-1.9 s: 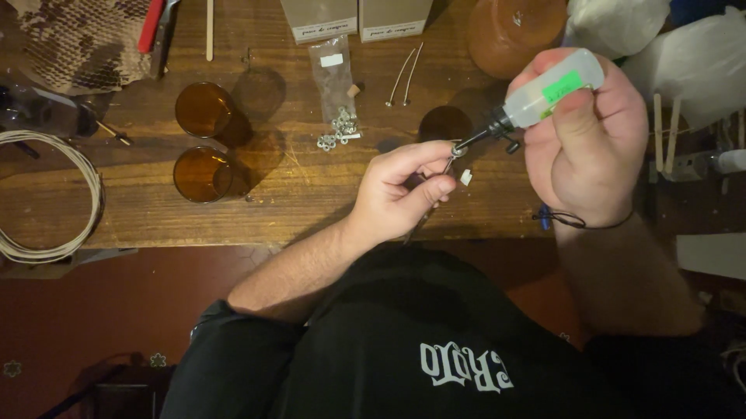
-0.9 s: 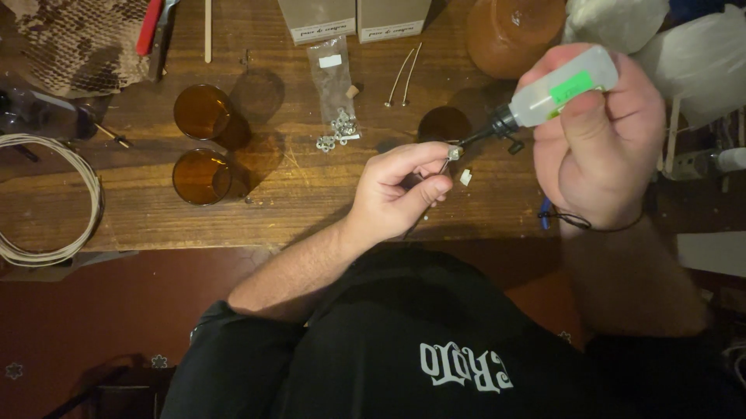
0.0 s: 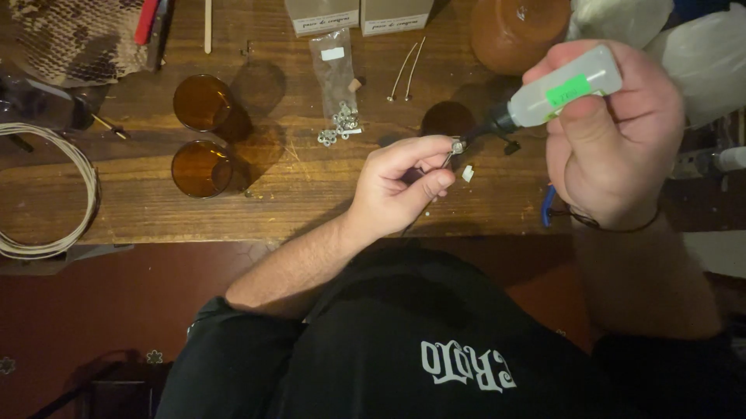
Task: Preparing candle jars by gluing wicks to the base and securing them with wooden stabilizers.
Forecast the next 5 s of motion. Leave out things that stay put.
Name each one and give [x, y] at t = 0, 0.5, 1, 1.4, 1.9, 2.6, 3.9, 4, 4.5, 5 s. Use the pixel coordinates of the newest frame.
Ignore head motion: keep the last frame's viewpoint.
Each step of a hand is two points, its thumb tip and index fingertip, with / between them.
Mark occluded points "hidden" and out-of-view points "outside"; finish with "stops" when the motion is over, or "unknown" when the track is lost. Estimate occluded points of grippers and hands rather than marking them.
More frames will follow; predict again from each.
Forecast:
glue bottle with green label: [555, 94] [619, 43] [543, 109] [547, 104] stops
thin metal tube: [430, 193] [429, 194] [400, 211] [430, 208] [504, 178] [525, 200] [466, 218] [464, 217] stops
wick with metal tab: [457, 147] [455, 146] [422, 161] [454, 162] [527, 131] [523, 158] [438, 139] [438, 137] hidden hidden
amber glass jar: [446, 121] [446, 121] [446, 121] [446, 121] [446, 121] [446, 121] [446, 150] stops
left hand: [449, 176]/[451, 145] [445, 178]/[448, 144] [417, 190]/[421, 160] [448, 191]/[454, 160] [537, 171]/[537, 133] [460, 185]/[425, 104] [439, 154]/[442, 115] stops
right hand: [576, 103]/[562, 54] [646, 63]/[644, 35] [553, 115]/[559, 105] [567, 122]/[573, 111] [476, 217]/[487, 203] [524, 221]/[528, 211] [470, 231]/[459, 229] [468, 226]/[456, 222] [462, 213]/[450, 208] [461, 205]/[451, 201]

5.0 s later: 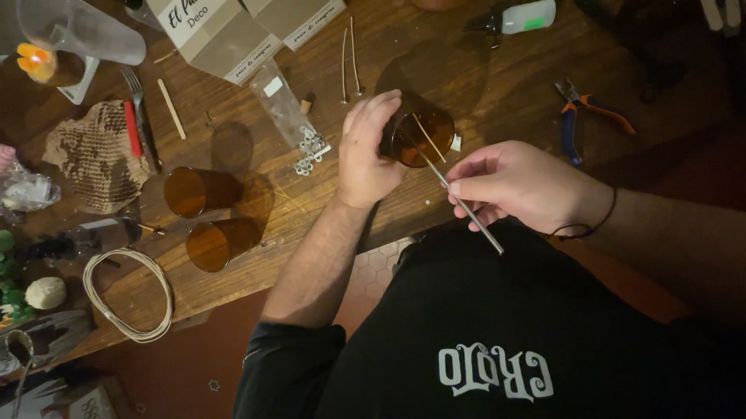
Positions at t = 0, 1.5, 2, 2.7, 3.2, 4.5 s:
thin metal tube: [457, 198] [449, 179] [449, 184] [436, 165] [426, 120] [416, 102]
amber glass jar: [421, 135] [417, 128] [418, 129] [419, 128] [405, 123] [405, 116]
right hand: [449, 192]/[443, 186] [470, 214]/[460, 204] [466, 217]/[458, 210] [449, 194]/[443, 189] [411, 131]/[409, 119] [398, 109]/[399, 96]

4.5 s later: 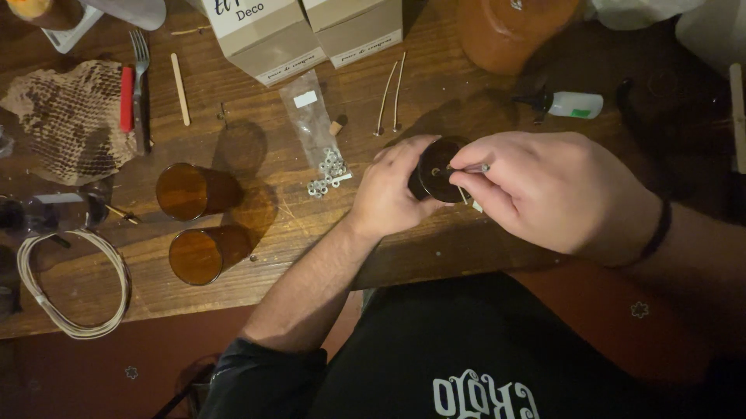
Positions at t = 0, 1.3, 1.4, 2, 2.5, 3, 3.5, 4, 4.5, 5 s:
thin metal tube: [469, 169] [552, 226] [558, 229] [518, 152] stops
amber glass jar: [443, 170] [451, 162] [451, 158] [461, 153] stops
wooden stick with hole: hidden hidden hidden hidden hidden hidden hidden outside outside [607, 203]
left hand: [453, 199]/[438, 140] [455, 203]/[436, 128] [454, 200]/[434, 122] [409, 221]/[390, 190] [428, 314]/[417, 294] [439, 278]/[437, 281] [423, 252]/[423, 252] [428, 256]/[430, 262] [425, 260]/[413, 270] [458, 212]/[478, 161]
right hand: [460, 178]/[462, 165] [616, 130]/[611, 74] [553, 149]/[555, 133] [529, 177]/[544, 141] [620, 276]/[624, 256] outside outside outside outside [611, 252]/[629, 256]

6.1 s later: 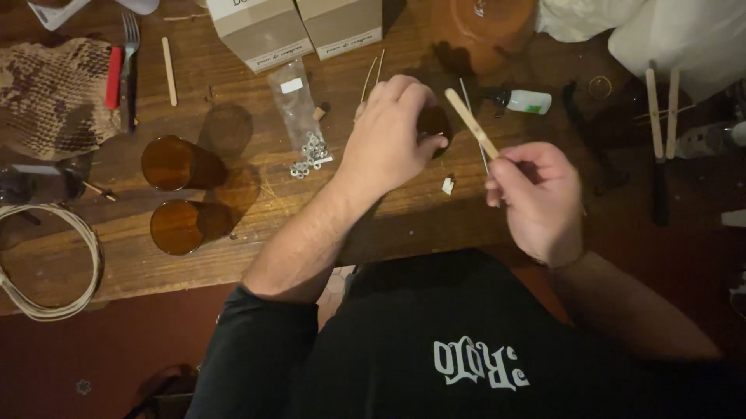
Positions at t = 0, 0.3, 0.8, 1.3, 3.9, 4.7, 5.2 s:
wooden stick with hole: [473, 126] [443, 118] [439, 123] [438, 123] [453, 124] stops
left hand: [440, 145]/[430, 106] [442, 137]/[412, 101] [439, 137]/[410, 104] [435, 152]/[405, 76] unknown
right hand: [496, 164]/[503, 161] [465, 149]/[473, 150] [461, 151]/[468, 152] [457, 152]/[465, 152] outside outside outside

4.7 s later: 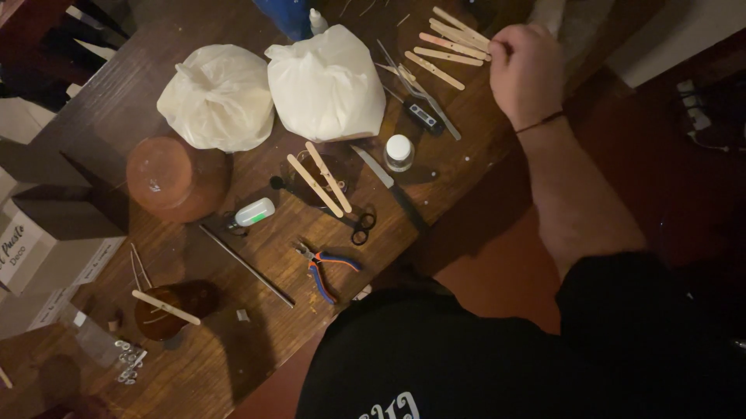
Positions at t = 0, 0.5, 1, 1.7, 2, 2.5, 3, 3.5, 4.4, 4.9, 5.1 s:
wooden stick with hole: [462, 35] [439, 68] [318, 201] [204, 287] [213, 288] [222, 287] [225, 278] [227, 267] [174, 299] [167, 303] [162, 306]
right hand: [500, 44]/[496, 45] [478, 87]/[473, 90] [355, 228]/[357, 231] [237, 304]/[237, 308] [246, 305]/[249, 310] [255, 304]/[254, 306] [258, 293]/[257, 296] [254, 288]/[250, 291] [206, 316]/[211, 306] [200, 317]/[205, 310] [196, 318]/[201, 311]

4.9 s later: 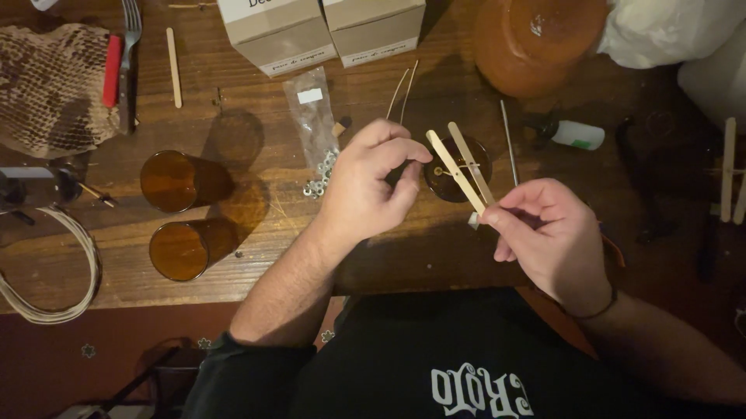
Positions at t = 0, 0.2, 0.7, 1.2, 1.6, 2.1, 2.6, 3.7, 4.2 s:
left hand: [410, 165]/[427, 158] [410, 164]/[427, 157] [449, 185]/[445, 161] [449, 177]/[450, 173] [450, 177]/[451, 173] [449, 178]/[450, 176] [449, 177]/[447, 177] [418, 169]/[431, 161] [452, 175]/[451, 171]
right hand: [486, 213]/[502, 211] [489, 213]/[503, 211] [493, 212]/[508, 211] [490, 214]/[508, 215] [488, 217]/[493, 217] [480, 218]/[476, 214] [475, 220]/[466, 205] [470, 222]/[473, 205] [511, 197]/[511, 184]

